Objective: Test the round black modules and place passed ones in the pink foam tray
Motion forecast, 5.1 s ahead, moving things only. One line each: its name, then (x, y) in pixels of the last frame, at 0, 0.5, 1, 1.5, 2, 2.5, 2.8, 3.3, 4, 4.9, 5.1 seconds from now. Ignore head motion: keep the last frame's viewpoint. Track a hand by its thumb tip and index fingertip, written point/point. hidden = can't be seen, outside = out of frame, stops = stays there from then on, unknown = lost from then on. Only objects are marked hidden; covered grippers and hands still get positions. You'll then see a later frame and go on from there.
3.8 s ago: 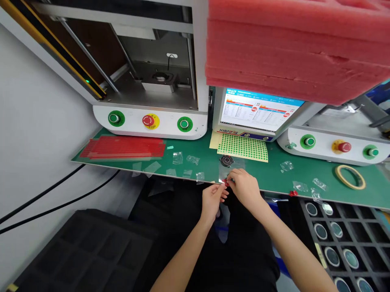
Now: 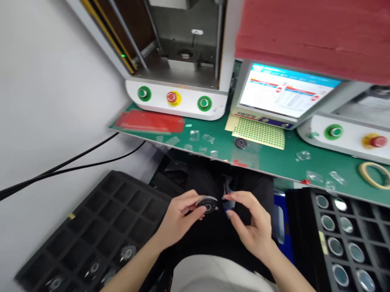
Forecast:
round black module: (207, 205) (266, 207) (265, 198) (270, 201) (269, 199) (268, 178) (258, 186) (251, 192) (260, 196) (260, 215) (261, 215)
small red tape piece: (224, 198) (257, 185) (262, 200) (268, 218) (256, 200) (246, 186) (243, 191) (245, 197) hidden hidden hidden
left hand: (205, 207)/(209, 205) (247, 235)/(247, 212) (255, 228)/(259, 190) (262, 228)/(266, 194) (259, 224)/(266, 193) (247, 197)/(255, 182) (245, 190)/(252, 200) (248, 198)/(252, 207) (255, 215)/(259, 201) (257, 198)/(266, 229) (258, 200)/(266, 229)
right hand: (229, 210)/(230, 198) (255, 213)/(259, 186) (265, 217)/(268, 219) (266, 219)/(271, 221) (263, 216)/(268, 222) (284, 195)/(280, 201) (280, 205)/(280, 209) (255, 206)/(256, 194) (259, 206)/(252, 197) (262, 244)/(275, 208) (266, 245)/(272, 210)

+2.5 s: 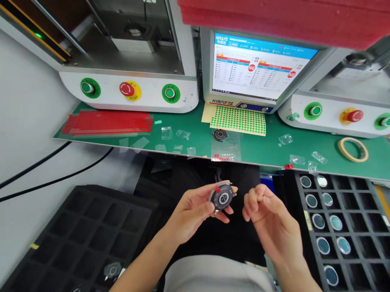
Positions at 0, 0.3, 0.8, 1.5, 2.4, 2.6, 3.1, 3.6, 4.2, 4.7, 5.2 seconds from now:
round black module: (222, 197) (220, 203) (218, 209) (230, 217) (230, 243) (231, 244) (234, 247) (236, 243) (238, 204) (243, 186) (242, 190)
small red tape piece: (218, 191) (217, 195) (220, 202) hidden hidden hidden hidden hidden hidden hidden hidden
left hand: (219, 205)/(229, 183) (218, 196)/(228, 204) (221, 205)/(228, 212) (230, 225)/(235, 206) (226, 210)/(240, 243) (227, 211)/(240, 242) (228, 214)/(241, 246) (225, 215)/(240, 239) (223, 170)/(235, 181) (222, 138)/(224, 131) (222, 138)/(223, 132)
right hand: (261, 195)/(258, 201) (259, 206)/(259, 210) (231, 212)/(232, 197) (231, 216)/(223, 206) (232, 270)/(244, 223) (234, 273)/(240, 228) (237, 274)/(249, 233) (238, 268)/(250, 237) (236, 216)/(254, 207) (246, 192)/(257, 185) (246, 197)/(257, 190)

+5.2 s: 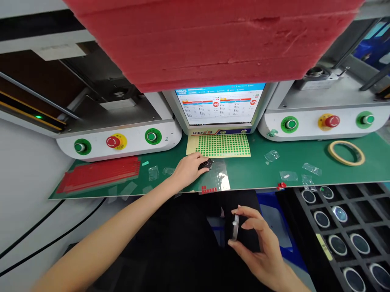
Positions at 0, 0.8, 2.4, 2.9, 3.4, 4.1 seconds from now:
round black module: (206, 165) (207, 156) (218, 162) stops
round black module: (235, 227) (253, 192) (241, 161) stops
round black module: (119, 93) (119, 93) hidden hidden (167, 153) hidden
round black module: (315, 73) (315, 73) hidden hidden (259, 156) hidden
left hand: (209, 170)/(210, 162) (212, 158)/(213, 154) unknown
right hand: (236, 241)/(244, 233) (250, 203)/(253, 196) unknown

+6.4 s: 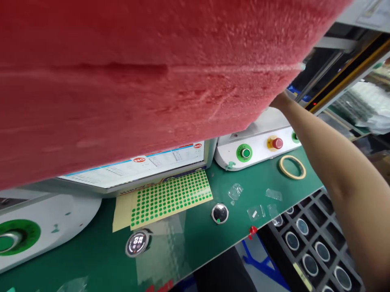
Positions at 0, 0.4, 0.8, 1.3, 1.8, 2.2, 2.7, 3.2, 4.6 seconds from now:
round black module: (138, 243) (138, 243) (138, 243) (142, 244) outside hidden hidden hidden hidden

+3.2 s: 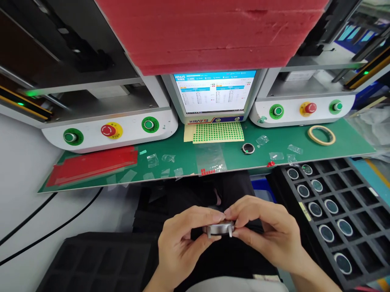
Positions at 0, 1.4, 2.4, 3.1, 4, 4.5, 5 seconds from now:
round black module: (219, 229) (222, 222) (206, 180) (209, 156) stops
round black module: (248, 148) (248, 148) (248, 148) (248, 148) (232, 194) (229, 216) (227, 219)
small red tape piece: hidden (237, 219) hidden (197, 184) (193, 224) (190, 282) (184, 276)
left hand: (217, 235)/(221, 222) (220, 228)/(223, 216) (203, 187)/(205, 176) (210, 156)/(208, 149) (236, 193)/(239, 191) (227, 220)/(234, 211) (223, 221)/(233, 217)
right hand: (233, 234)/(235, 231) (239, 222)/(245, 206) (195, 247)/(199, 248) (237, 157)/(241, 162) (238, 208)/(238, 182) (243, 218)/(242, 220) (240, 222)/(236, 226)

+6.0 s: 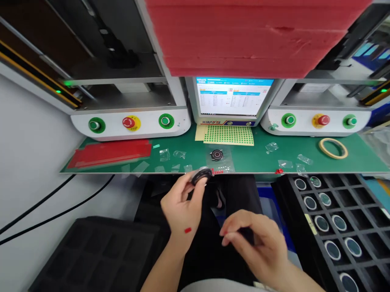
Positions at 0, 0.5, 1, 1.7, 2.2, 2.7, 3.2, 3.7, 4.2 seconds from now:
round black module: (217, 155) (217, 155) (217, 155) (223, 149) outside outside hidden hidden hidden
round black module: (202, 176) (201, 171) (195, 174) (187, 121) outside hidden hidden hidden hidden
small red tape piece: (188, 230) (200, 223) (176, 214) (177, 63) outside (182, 44) (188, 197) hidden hidden
small red tape piece: (225, 234) (195, 228) (172, 223) (172, 67) outside (176, 50) (182, 207) hidden hidden
left hand: (202, 178)/(199, 173) (201, 174)/(201, 167) (198, 171)/(197, 170) (187, 115)/(189, 118) outside outside (208, 140)/(212, 171) (206, 182)/(209, 199) (204, 180)/(207, 200)
right hand: (228, 231)/(225, 233) (195, 232)/(204, 233) (217, 165)/(222, 159) (226, 155)/(224, 140) outside outside (231, 182)/(226, 184) (211, 221)/(210, 222) (213, 221)/(213, 219)

